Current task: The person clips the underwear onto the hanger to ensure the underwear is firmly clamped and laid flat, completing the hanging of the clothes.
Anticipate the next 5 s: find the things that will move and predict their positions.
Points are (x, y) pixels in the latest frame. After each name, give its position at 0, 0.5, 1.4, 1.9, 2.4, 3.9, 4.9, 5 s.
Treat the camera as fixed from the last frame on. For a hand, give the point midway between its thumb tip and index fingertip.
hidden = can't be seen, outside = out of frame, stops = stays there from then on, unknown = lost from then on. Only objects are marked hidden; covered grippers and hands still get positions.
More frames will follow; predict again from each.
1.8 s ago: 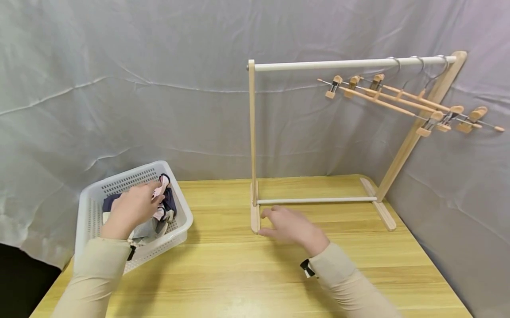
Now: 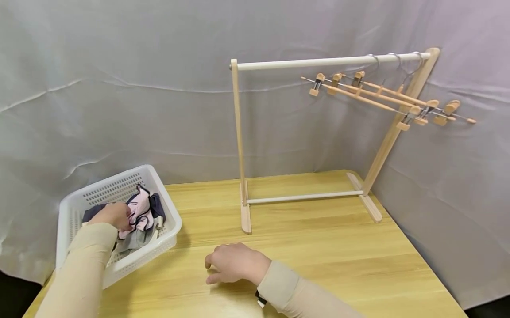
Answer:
pink underwear with navy trim: (137, 209) (140, 211) (133, 201) (136, 195) (145, 187) (252, 224) (263, 247) (262, 247)
right hand: (210, 277) (213, 276) (216, 264) (218, 257) (218, 242) (270, 207) (277, 242) (278, 242)

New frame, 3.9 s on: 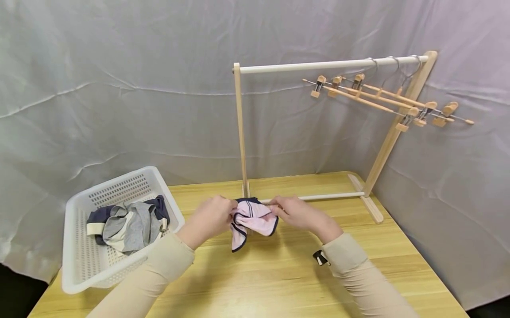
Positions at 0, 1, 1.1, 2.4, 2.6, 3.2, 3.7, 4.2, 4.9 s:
pink underwear with navy trim: (253, 220) (263, 245) (262, 245) (271, 246) (271, 247) (271, 249) (271, 249) (271, 248) (276, 254)
left hand: (231, 216) (245, 238) (244, 240) (233, 262) (230, 263) (218, 261) (234, 241) (236, 234) (244, 249)
right hand: (271, 207) (278, 242) (280, 242) (301, 240) (304, 240) (311, 241) (307, 232) (308, 227) (313, 233)

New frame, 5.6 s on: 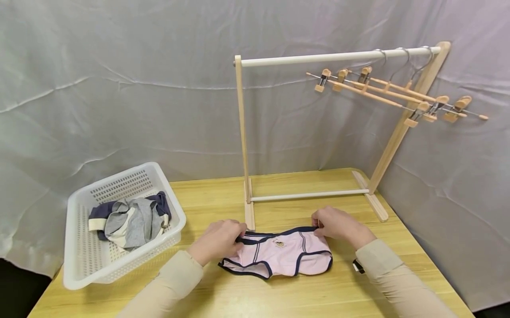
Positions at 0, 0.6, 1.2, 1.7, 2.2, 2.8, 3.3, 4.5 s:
pink underwear with navy trim: (278, 253) (277, 251) (275, 243) (275, 236) (276, 233) (280, 231) (288, 247) (285, 256)
left hand: (242, 243) (233, 237) (229, 222) (229, 216) (228, 213) (232, 214) (238, 216) (254, 249)
right hand: (316, 233) (318, 231) (324, 215) (325, 207) (327, 201) (330, 201) (327, 198) unknown

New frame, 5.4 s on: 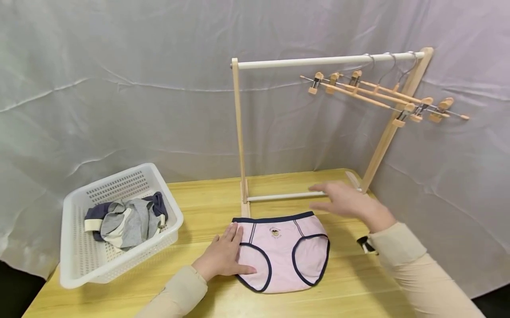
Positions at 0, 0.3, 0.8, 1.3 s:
right hand: (310, 197) (329, 159) (361, 111) (371, 101)

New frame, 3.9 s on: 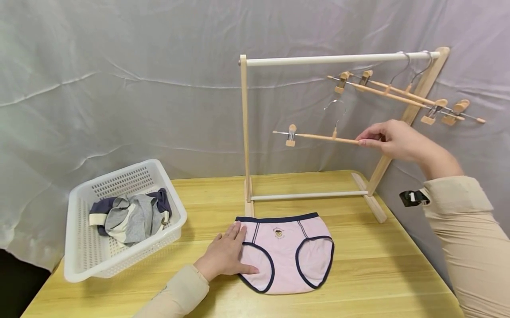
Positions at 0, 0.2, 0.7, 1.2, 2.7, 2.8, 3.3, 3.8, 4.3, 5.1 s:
pink underwear with navy trim: (284, 254) (284, 254) (284, 254) (284, 254) (284, 254) (284, 254) (284, 254) (283, 255) (277, 255) (271, 256)
wooden clip hanger: hidden (329, 149) (309, 172) (291, 190) (274, 208) (274, 208) (274, 209) (274, 209) (276, 210) (280, 211)

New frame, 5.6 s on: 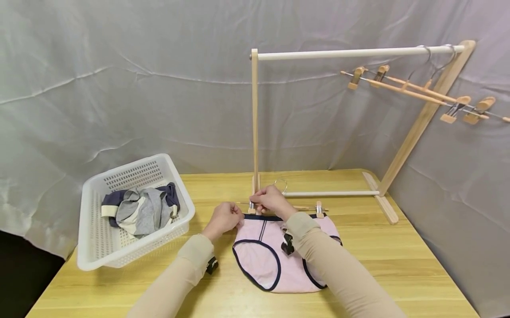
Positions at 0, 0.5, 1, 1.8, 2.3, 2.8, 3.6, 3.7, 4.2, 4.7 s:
wooden clip hanger: (292, 208) (293, 209) (291, 209) (291, 209) (291, 211) (290, 211) (293, 211) (293, 211) (278, 212) (278, 211)
left hand: (243, 218) (245, 219) (244, 219) (245, 218) (244, 217) (243, 216) (242, 216) (242, 216) (241, 216) (239, 208)
right hand: (252, 200) (250, 202) (250, 200) (249, 202) (248, 204) (248, 204) (252, 203) (253, 203) (262, 203) (283, 202)

